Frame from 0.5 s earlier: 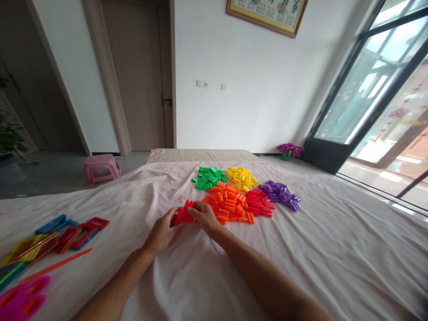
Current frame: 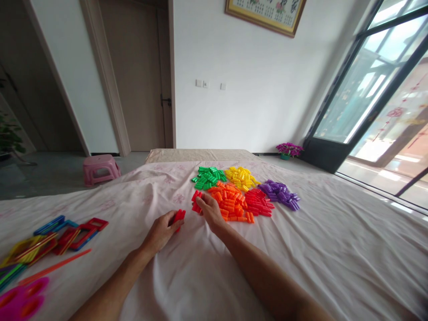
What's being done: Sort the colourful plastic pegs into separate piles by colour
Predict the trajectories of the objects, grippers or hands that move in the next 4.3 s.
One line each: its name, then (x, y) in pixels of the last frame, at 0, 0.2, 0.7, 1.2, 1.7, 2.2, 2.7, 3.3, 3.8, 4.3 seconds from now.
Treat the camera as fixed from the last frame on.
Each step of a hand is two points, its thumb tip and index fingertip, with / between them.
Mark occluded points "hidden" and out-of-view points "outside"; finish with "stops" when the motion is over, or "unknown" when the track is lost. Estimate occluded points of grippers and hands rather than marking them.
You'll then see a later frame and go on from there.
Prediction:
bunch of red plastic pegs: (179, 217) (176, 216) (176, 215) (174, 214) (164, 210) (172, 213) (167, 221) (172, 224) (168, 222) (167, 222)
red plastic peg: (197, 202) (194, 205) (192, 205) (186, 215) hidden hidden hidden hidden hidden hidden
left hand: (184, 220)/(184, 218) (183, 219)/(183, 214) (182, 217)/(181, 212) (181, 216)/(181, 214) (170, 207)/(169, 210) (180, 212)/(179, 211) (174, 207)/(176, 208) (175, 208)/(177, 204) (167, 204)/(173, 201) (161, 203)/(171, 200)
right hand: (196, 198)/(196, 203) (194, 200)/(195, 208) (192, 206)/(192, 209) (180, 222)/(181, 206) (184, 215)/(183, 205) (182, 217)/(181, 220) (188, 213)/(187, 211) (185, 225)/(182, 222) (196, 204)/(191, 202) (205, 195)/(201, 191)

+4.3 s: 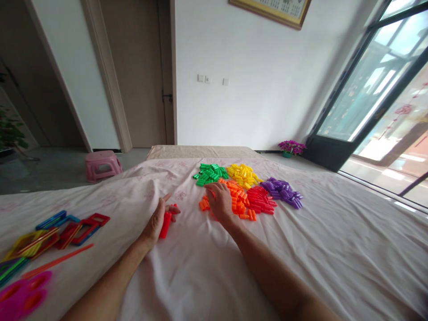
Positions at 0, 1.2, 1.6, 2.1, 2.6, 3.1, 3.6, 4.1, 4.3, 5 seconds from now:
bunch of red plastic pegs: (169, 218) (178, 209) (180, 210) (171, 208) (172, 210) (168, 198) hidden hidden hidden hidden
light blue square tile: (51, 220) (51, 220) (51, 220) (51, 220) (51, 220) (51, 220) (51, 220) (51, 220) (51, 220) (108, 215)
red square tile: (96, 219) (96, 219) (96, 219) (96, 219) (96, 219) (96, 219) (96, 219) (96, 221) (96, 221) (147, 216)
stack of yellow tiles: (29, 244) (29, 244) (29, 244) (29, 244) (29, 244) (29, 244) (29, 244) (29, 244) (17, 247) (106, 227)
green plastic tile: (11, 269) (11, 269) (11, 269) (11, 269) (11, 269) (11, 269) (11, 269) (11, 269) (11, 269) (97, 249)
left hand: (162, 200)/(172, 197) (178, 210)/(179, 210) (182, 214)/(181, 215) (173, 212)/(170, 201) (175, 211)/(174, 210) (169, 193)/(173, 197) (163, 206)/(164, 200) (102, 225)/(103, 214) (96, 226)/(90, 219) (145, 229)/(147, 218)
right hand: (207, 192)/(203, 188) (196, 197)/(197, 199) (188, 205)/(187, 205) (218, 186)/(214, 180) (198, 209)/(187, 209) (201, 205)/(190, 204) (187, 219)/(179, 221) (205, 204)/(199, 203) (202, 209)/(195, 207) (202, 211)/(199, 211)

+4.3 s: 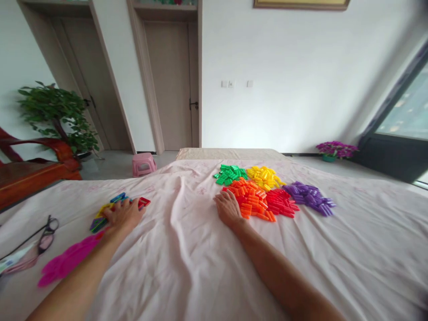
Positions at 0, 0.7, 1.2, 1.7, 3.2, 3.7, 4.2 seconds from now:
light blue square tile: (118, 198) (151, 199) stops
red square tile: (143, 202) (176, 204) (179, 203) stops
stack of yellow tiles: (104, 210) (149, 207) (152, 207) (157, 204) stops
green plastic tile: (98, 225) (145, 220) hidden hidden hidden hidden hidden
left hand: (144, 205)/(140, 200) (174, 212)/(176, 205) (178, 212)/(171, 201) (178, 212)/(174, 201) stops
right hand: (220, 204)/(214, 202) (220, 206)/(217, 206) (220, 206)/(217, 206) (219, 206)/(217, 206) (233, 169)/(235, 165) unknown

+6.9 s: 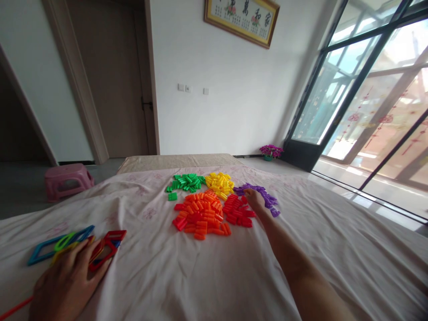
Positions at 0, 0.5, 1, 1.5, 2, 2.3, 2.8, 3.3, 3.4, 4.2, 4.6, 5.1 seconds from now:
dark blue square tile: (83, 235) (83, 235) (83, 235) (92, 236) (102, 236) (92, 234) stops
stack of yellow tiles: (66, 252) (66, 252) (66, 252) (97, 246) (68, 253) (77, 250) (82, 250) (63, 251) (62, 250) (50, 253) (58, 254) (63, 247)
right hand: (247, 193)/(243, 191) (219, 194)/(218, 194) (212, 190)/(212, 194) (143, 246)/(137, 235) (128, 264)/(123, 256) (133, 260)/(127, 254) (134, 258)/(127, 254) (133, 258)/(128, 252) (133, 258)/(128, 252) (134, 259)/(128, 252) (137, 254)/(128, 252) (91, 269)/(75, 268)

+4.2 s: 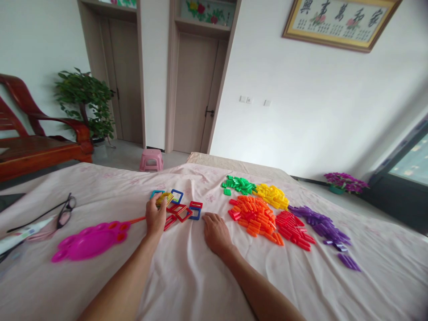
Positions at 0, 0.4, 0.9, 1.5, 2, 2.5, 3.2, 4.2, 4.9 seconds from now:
stack of yellow tiles: (165, 199) (167, 201) (170, 198) (173, 197) (171, 197) (171, 197) (171, 197) (162, 196) (166, 193)
red square tile: (183, 213) (183, 213) (181, 213) (187, 205) (186, 200) (190, 206) (213, 198) stops
left hand: (165, 198)/(162, 193) (167, 200)/(166, 195) (170, 200)/(171, 197) (172, 198)/(173, 193) (185, 200)/(189, 193) (191, 206)/(196, 199) (161, 188)/(163, 186) (162, 198)/(160, 192) (176, 202)/(176, 202)
right hand: (206, 224)/(202, 218) (209, 222)/(202, 218) (185, 217)/(178, 212) (186, 211)/(185, 212) (188, 209)/(186, 208) (183, 223)/(184, 202) (210, 208)/(214, 196) (183, 219)/(177, 213) (187, 214)/(181, 211)

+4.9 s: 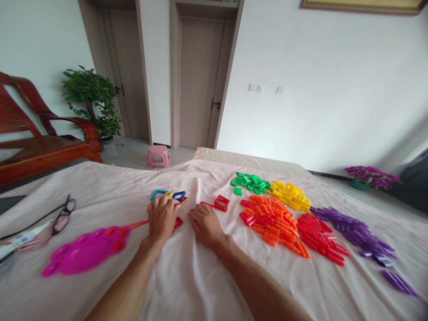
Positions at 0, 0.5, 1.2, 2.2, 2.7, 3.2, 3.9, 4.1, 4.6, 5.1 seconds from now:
red square tile: (182, 202) (193, 205) (190, 204) (189, 201) (193, 206) (222, 198) (220, 201) (219, 201) (220, 200) hidden
orange square tile: hidden (194, 204) (201, 199) (223, 202) hidden hidden hidden hidden hidden hidden
left hand: (179, 205)/(180, 205) (186, 200)/(188, 204) (186, 202)/(186, 200) (183, 200)/(184, 200) (188, 202)/(189, 203) (186, 203)/(187, 202) (187, 204)/(188, 203) (186, 204)/(187, 203) (181, 201)/(183, 199) (183, 225)/(184, 214)
right hand: (192, 220)/(186, 215) (204, 202)/(198, 201) (207, 200)/(205, 203) (220, 200)/(218, 200) (194, 217)/(192, 212) (222, 199)/(220, 199) (217, 208)/(221, 190) (217, 206)/(218, 192) (217, 206)/(221, 192) (209, 208)/(205, 201)

